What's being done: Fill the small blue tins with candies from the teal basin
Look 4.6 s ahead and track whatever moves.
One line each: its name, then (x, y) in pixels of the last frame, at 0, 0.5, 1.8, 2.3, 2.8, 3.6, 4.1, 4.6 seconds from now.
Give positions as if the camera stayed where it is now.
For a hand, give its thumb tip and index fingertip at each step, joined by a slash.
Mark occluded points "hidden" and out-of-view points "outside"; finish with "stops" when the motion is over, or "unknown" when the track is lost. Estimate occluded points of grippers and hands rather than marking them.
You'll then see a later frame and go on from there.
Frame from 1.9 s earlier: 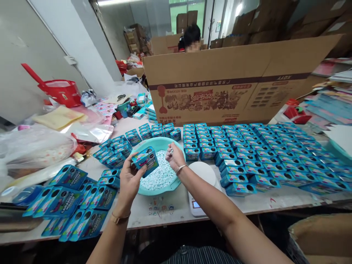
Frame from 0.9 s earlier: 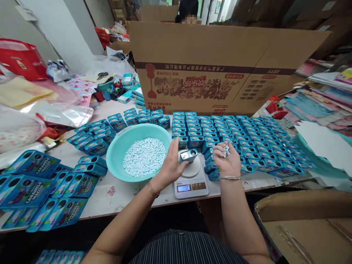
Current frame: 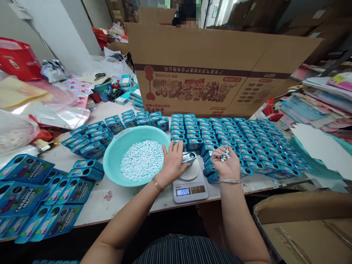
small blue tin: (188, 158) (170, 146) (72, 129) (47, 142) (60, 150) stops
small blue tin: (26, 169) (26, 169) (26, 169) (26, 169) (26, 169) (180, 158) (189, 162) (189, 162)
handful of pale blue candies: (225, 155) (194, 148) (172, 147) hidden hidden (222, 162) (228, 165) (220, 157)
left hand: (189, 162)/(185, 143) (169, 153)/(168, 143) (71, 133)/(60, 123) (51, 132)/(45, 129) (43, 147)/(30, 143) (179, 162)/(176, 155) (168, 163)/(153, 139) (133, 181)/(121, 166)
right hand: (224, 145)/(228, 149) (197, 140)/(197, 141) (167, 141)/(171, 142) unknown

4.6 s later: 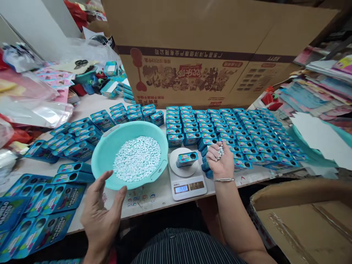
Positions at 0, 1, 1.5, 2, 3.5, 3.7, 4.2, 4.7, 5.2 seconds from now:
small blue tin: (187, 159) (99, 113) (97, 119) hidden hidden hidden hidden hidden hidden
small blue tin: (8, 214) (8, 214) (8, 214) outside (183, 156) (183, 156) (183, 156) (185, 155) (183, 152)
small blue tin: outside outside outside outside (142, 204) (102, 221) (94, 206) stops
handful of pale blue candies: (219, 153) (216, 154) (206, 153) (195, 152) (230, 160) (227, 159) (223, 155) (210, 159) (188, 154)
left hand: (125, 187)/(108, 172) (101, 117)/(90, 107) (108, 126)/(104, 118) outside (148, 208)/(151, 193) (107, 220)/(106, 206) (104, 205)/(59, 198) (185, 160)/(183, 150) (175, 154)/(184, 149)
right hand: (221, 141)/(221, 146) (213, 147)/(218, 146) unknown

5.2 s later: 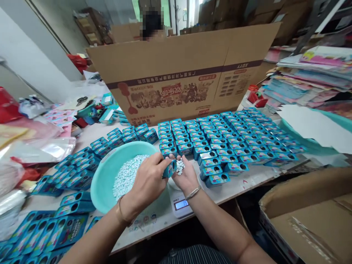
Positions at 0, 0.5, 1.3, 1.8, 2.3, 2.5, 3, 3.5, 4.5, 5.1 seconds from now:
small blue tin: (169, 168) (163, 170) (182, 168) (176, 173) (176, 173) (176, 173) (172, 167) (130, 170) (135, 166) (184, 169)
handful of pale blue candies: (180, 167) (174, 169) (216, 165) (221, 163) (219, 160) (217, 160) (200, 166) (146, 170) (160, 167) (227, 165)
left hand: (162, 171)/(171, 164) (158, 173)/(169, 165) (185, 172)/(181, 164) (147, 176)/(102, 161) (156, 178)/(132, 161) (175, 179)/(160, 157) (173, 171)/(171, 162) (122, 177)/(132, 163) (137, 169)/(137, 159) (185, 174)/(181, 164)
right hand: (181, 157)/(180, 159) (176, 158)/(175, 160) (215, 153)/(217, 156) (219, 152)/(223, 156) (218, 150)/(220, 155) (215, 149)/(217, 154) (204, 154)/(203, 157) (148, 159)/(145, 161) (163, 156)/(161, 158) (226, 152)/(229, 157)

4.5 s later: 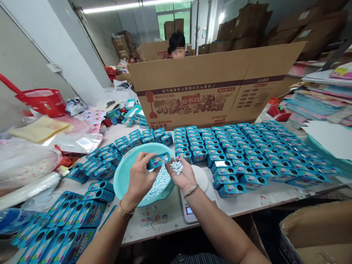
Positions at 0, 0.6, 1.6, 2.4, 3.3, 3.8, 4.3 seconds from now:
small blue tin: (158, 161) (198, 173) (194, 175) (200, 172) (109, 151) (73, 174) (75, 171)
handful of pale blue candies: (177, 167) (244, 173) (230, 168) (215, 167) hidden hidden (224, 171)
left hand: (158, 164)/(159, 156) (199, 178)/(195, 168) (177, 180)/(166, 162) (200, 177)/(198, 162) (113, 155)/(109, 148) (74, 175)/(73, 173) (90, 182)/(84, 174)
right hand: (179, 157)/(179, 159) (243, 161)/(246, 165) (228, 154)/(227, 158) (204, 162)/(202, 165) unknown

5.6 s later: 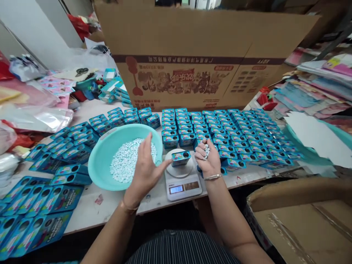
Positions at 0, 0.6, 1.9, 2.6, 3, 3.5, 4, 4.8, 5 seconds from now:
handful of pale blue candies: (206, 151) (203, 146) (203, 145) (212, 148) (195, 145) (194, 145) (214, 145) (194, 149) (193, 146)
left hand: (172, 160)/(156, 135) (159, 170)/(147, 150) (189, 161)/(185, 148) (179, 156)/(179, 156) (179, 156)/(179, 158) (181, 152)/(182, 153) (160, 150)/(161, 152) (173, 166)/(173, 154) (178, 163)/(178, 149)
right hand: (206, 137)/(205, 143) (204, 132)/(202, 138) (207, 130)/(204, 138) (215, 133)/(212, 141) (202, 131)/(197, 139) (203, 132)/(197, 140) (219, 135)/(216, 141) (201, 135)/(196, 142) (199, 135)/(196, 142)

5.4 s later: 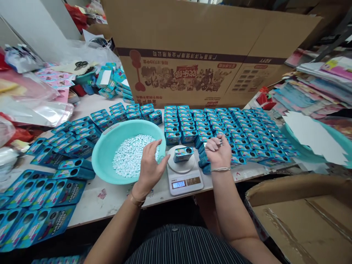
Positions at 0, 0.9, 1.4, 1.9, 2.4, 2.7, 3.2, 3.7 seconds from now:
small blue tin: (183, 154) (186, 152) (187, 152) (191, 149) stops
handful of pale blue candies: (219, 142) (216, 148) (202, 142) (198, 143) (200, 144) (201, 145) (219, 146) (227, 148)
left hand: (167, 154)/(163, 141) (180, 156)/(181, 151) (182, 154)/(184, 153) (192, 147)/(194, 146) (193, 145)/(195, 146) (190, 144)/(192, 146) (176, 139)/(177, 140) (176, 146)/(175, 139)
right hand: (220, 134)/(221, 138) (219, 138)/(217, 144) (210, 131)/(204, 140) (206, 132)/(200, 140) (206, 134)/(203, 141) (207, 137)/(206, 142) (226, 138)/(225, 142) (226, 140)/(229, 143)

